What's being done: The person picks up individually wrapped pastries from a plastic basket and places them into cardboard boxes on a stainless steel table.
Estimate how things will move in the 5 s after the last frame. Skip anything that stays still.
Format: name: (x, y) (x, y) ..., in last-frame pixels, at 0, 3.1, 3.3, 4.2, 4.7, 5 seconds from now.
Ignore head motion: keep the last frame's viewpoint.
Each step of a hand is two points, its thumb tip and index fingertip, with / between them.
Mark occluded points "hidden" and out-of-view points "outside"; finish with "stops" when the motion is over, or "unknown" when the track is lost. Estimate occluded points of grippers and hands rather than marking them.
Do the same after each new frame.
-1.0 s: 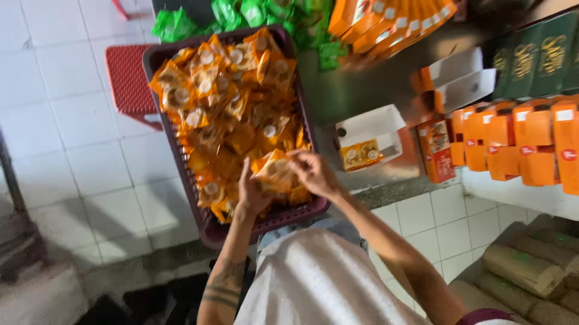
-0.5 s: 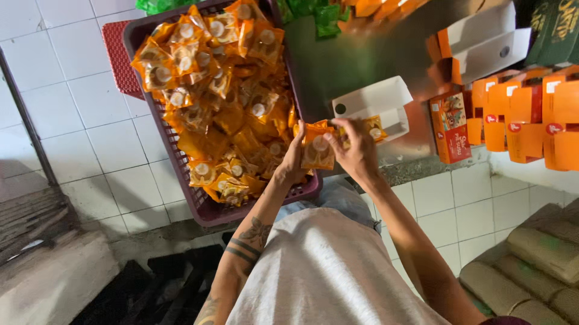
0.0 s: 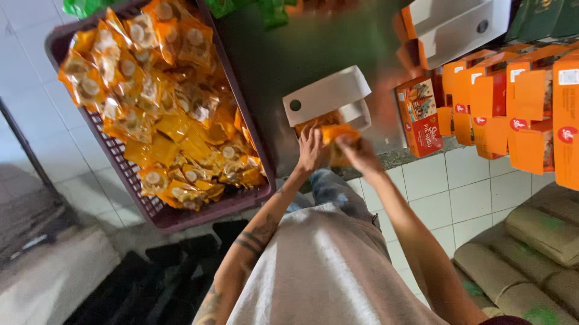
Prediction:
red-orange cardboard pastry box, white inside: (457, 29) (330, 87) (308, 95) (320, 103) stops
stack of orange-wrapped pastries: hidden hidden hidden (150, 192) (160, 194) (173, 216)
left hand: (326, 137)/(318, 122) (262, 187)/(247, 178) (262, 180)/(248, 171) (169, 206)/(150, 206) (149, 211)/(142, 202) (170, 215)/(183, 203)
right hand: (329, 143)/(337, 144) (327, 103)/(331, 102) (328, 145)/(326, 143) (153, 187)/(144, 173) (164, 182)/(165, 176) (158, 197)/(162, 192)

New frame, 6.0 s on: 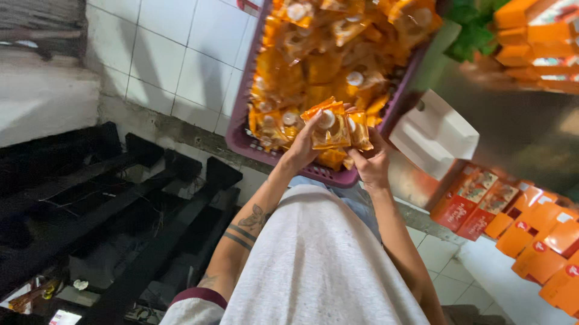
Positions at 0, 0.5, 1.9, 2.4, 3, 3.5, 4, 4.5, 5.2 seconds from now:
stack of orange-wrapped pastries: (333, 127) (415, 162) (443, 163) (435, 165) (408, 147) stops
stack of orange-wrapped pastries: hidden hidden hidden hidden hidden hidden (275, 124) (243, 128) (374, 135)
left hand: (320, 118)/(335, 119) (416, 161)/(411, 163) (439, 151)/(434, 160) (440, 151)/(425, 134) (427, 166)/(420, 155) (282, 145)/(265, 128) (277, 145)/(272, 129) (233, 129)/(235, 123) (378, 132)/(378, 119)
right hand: (345, 150)/(357, 129) (447, 176)/(426, 169) (470, 170)/(462, 158) (448, 162)/(445, 157) (414, 150)/(435, 146) (299, 129)/(309, 121) (312, 119)/(316, 125) (279, 121)/(285, 122) (391, 150)/(393, 152)

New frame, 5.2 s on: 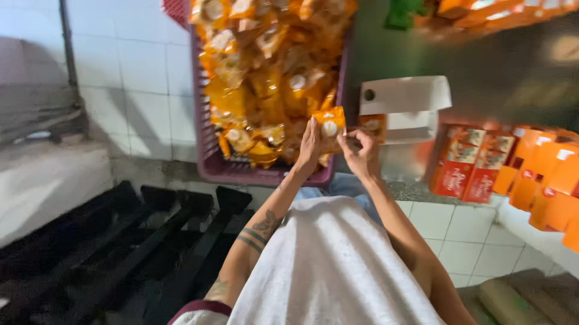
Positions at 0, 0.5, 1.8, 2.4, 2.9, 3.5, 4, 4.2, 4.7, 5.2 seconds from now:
stack of orange-wrapped pastries: (329, 129) (411, 133) (390, 124) (390, 124) (390, 124) (390, 124) (390, 124) (390, 124) (394, 130) (394, 124)
stack of orange-wrapped pastries: hidden hidden (242, 168) (218, 164) (266, 168) (357, 149) (405, 144) (417, 138) (427, 125) (430, 122)
left hand: (321, 127)/(321, 115) (392, 146)/(387, 120) (238, 166)/(241, 165) (198, 164)/(206, 150) (235, 140)/(270, 150) (339, 124)/(368, 136) (413, 133)/(407, 137) (412, 126)/(409, 122) (374, 100)/(353, 85) (369, 102)/(369, 78)
right hand: (340, 140)/(345, 141) (411, 125)/(426, 120) (270, 124)/(276, 118) (259, 134)/(272, 135) (271, 158)/(266, 153) (341, 182)/(361, 123) (413, 146)/(413, 133) (417, 132)/(413, 141) (418, 130)/(434, 112) (427, 121)/(445, 115)

